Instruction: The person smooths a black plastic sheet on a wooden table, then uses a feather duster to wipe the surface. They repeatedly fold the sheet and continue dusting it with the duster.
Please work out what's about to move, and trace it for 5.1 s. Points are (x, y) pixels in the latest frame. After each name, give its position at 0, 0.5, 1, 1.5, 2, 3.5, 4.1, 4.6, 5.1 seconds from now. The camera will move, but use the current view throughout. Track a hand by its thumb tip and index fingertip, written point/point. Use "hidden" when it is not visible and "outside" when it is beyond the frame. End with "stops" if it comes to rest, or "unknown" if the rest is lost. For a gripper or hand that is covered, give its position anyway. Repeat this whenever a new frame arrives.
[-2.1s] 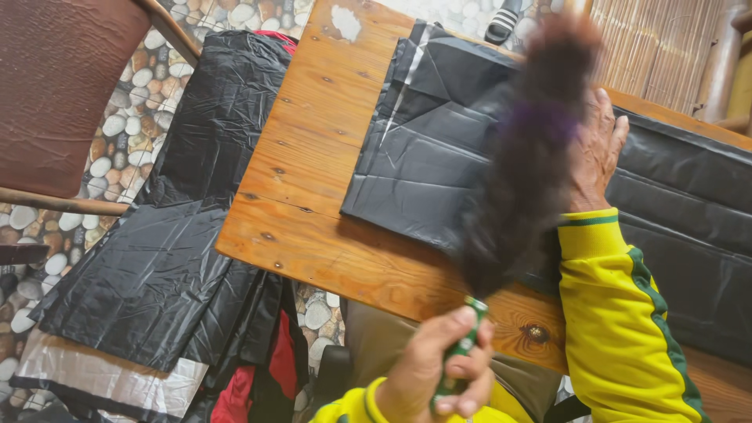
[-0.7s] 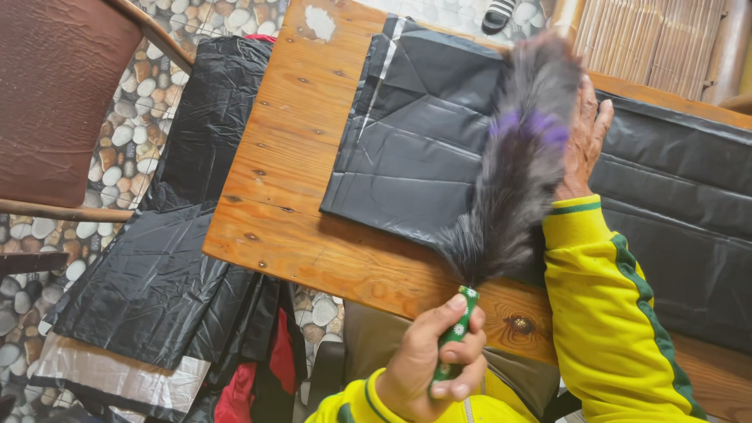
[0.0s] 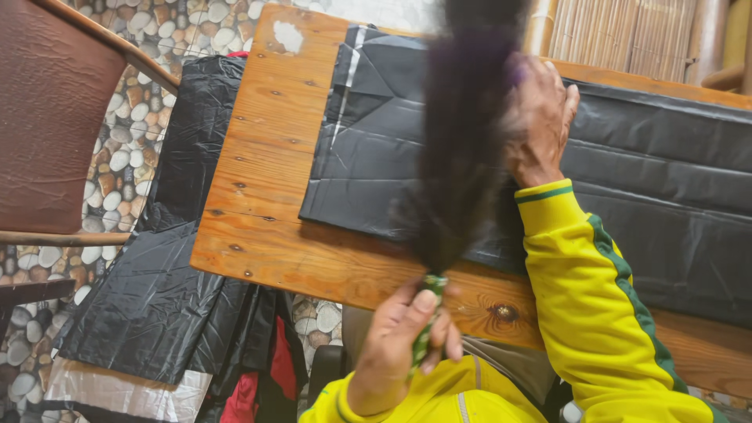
feather duster with green handle: (461, 159) (551, 150) (600, 189) (575, 176) (528, 163) (561, 210) (393, 168) (510, 210) (335, 173)
left hand: (428, 301)/(452, 295) (546, 279)/(522, 282) (483, 104)/(485, 58) (481, 99)/(478, 51) (474, 94)/(475, 45) (535, 317)/(518, 293) (370, 259)/(371, 273) (469, 298)/(480, 301) (355, 256)/(369, 251)
right hand: (503, 87)/(516, 57) (531, 183)/(555, 126) (570, 231)/(605, 187) (541, 220)/(571, 168) (511, 209)/(535, 157) (575, 120)/(605, 76) (555, 113)/(574, 72) (565, 119)/(577, 81) (557, 113)/(577, 71)

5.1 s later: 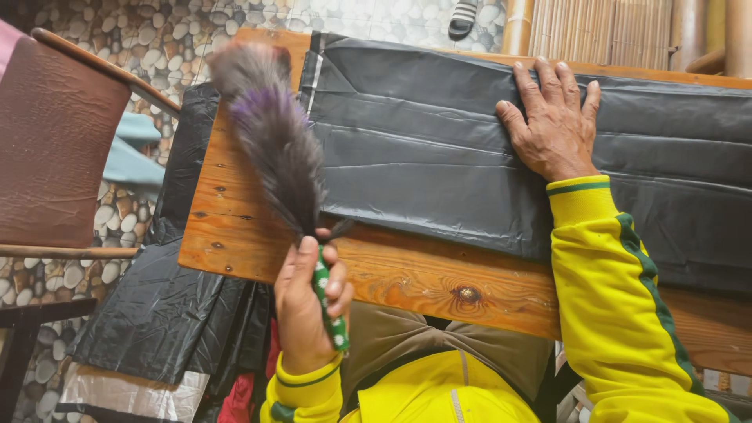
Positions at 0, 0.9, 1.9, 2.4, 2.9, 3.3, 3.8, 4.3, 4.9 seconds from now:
feather duster with green handle: (287, 170) (613, 54) (610, 86) (595, 159) (576, 241) (580, 168) (502, 153) (515, 153) (701, 192)
folded black plastic sheet with red patch: (576, 167) (576, 167) (495, 193) (606, 50) (483, 174) (502, 180) stops
left hand: (310, 245)/(324, 240) (509, 90)/(512, 50) (410, 105)/(424, 86) outside (385, 223)/(397, 225) (429, 254)/(474, 224) (427, 252)/(473, 219) (514, 230)/(526, 169) (642, 211)/(693, 148)
right hand: (501, 106)/(518, 66) (647, 104)/(630, 83) (615, 148)/(618, 103) outside (614, 294)/(642, 241) (568, 218)/(607, 170) (490, 202)/(520, 158) (517, 256)/(535, 197) (660, 276)/(690, 238)

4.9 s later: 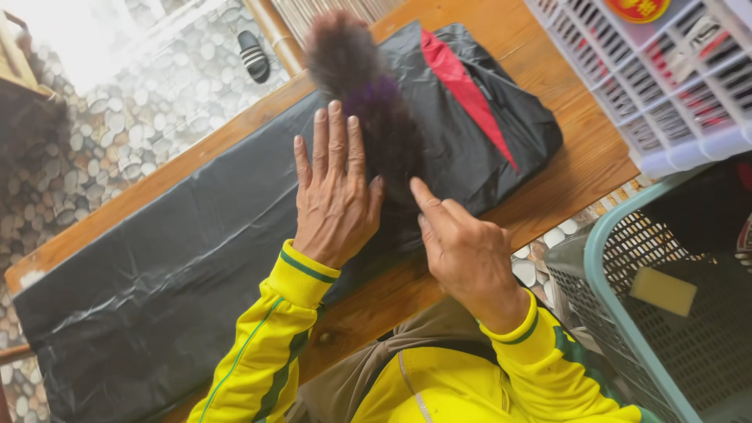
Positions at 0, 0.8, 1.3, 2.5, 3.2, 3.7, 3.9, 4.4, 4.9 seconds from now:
feather duster with green handle: (390, 143) (387, 151) (483, 102) (464, 113) (273, 216) (234, 242) (321, 179) (240, 239) (262, 182)
left hand: (379, 179)/(354, 119) (391, 176)/(367, 131) (347, 168)/(311, 121) (311, 173)/(278, 139) (227, 212)/(195, 180) (229, 205)/(193, 177) (228, 199)/(188, 177) (231, 209)/(195, 177) (228, 200)/(191, 176)
right hand: (421, 221)/(413, 180) (463, 220)/(442, 184) (508, 193)/(500, 151) (499, 181)/(486, 137) (343, 267)/(314, 233) (314, 291)/(279, 261) (383, 244)/(359, 207) (322, 288)/(289, 256) (313, 263)/(290, 216)

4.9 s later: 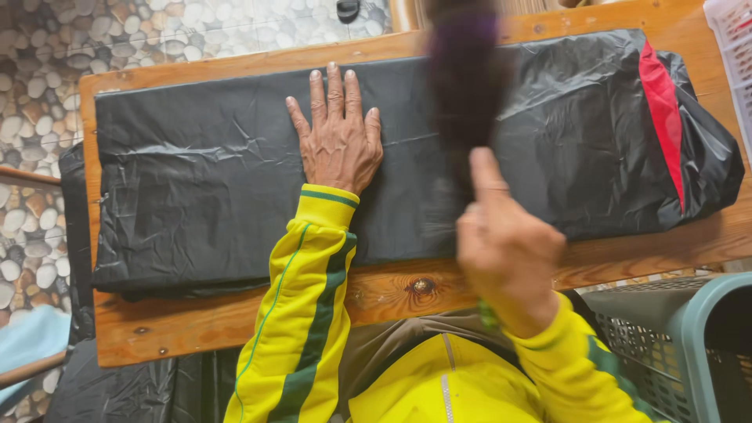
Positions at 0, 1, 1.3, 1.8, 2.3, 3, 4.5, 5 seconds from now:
feather duster with green handle: (470, 106) (391, 130) (389, 131) (253, 183) (288, 196) (138, 238) (85, 277) (136, 244)
left hand: (374, 113)/(349, 72) (422, 184)/(373, 142) (414, 224)/(386, 172) (276, 257)/(268, 272) (303, 256)/(302, 286) (176, 305)/(175, 332) (144, 329)/(149, 357) (171, 316)/(168, 341)
right hand: (483, 209)/(487, 153) (410, 89)/(420, 42) (409, 85)/(420, 40) (390, 101)/(395, 55) (307, 84)/(324, 38) (287, 104)/(307, 61) (292, 106)/(306, 61) (295, 105)/(309, 60)

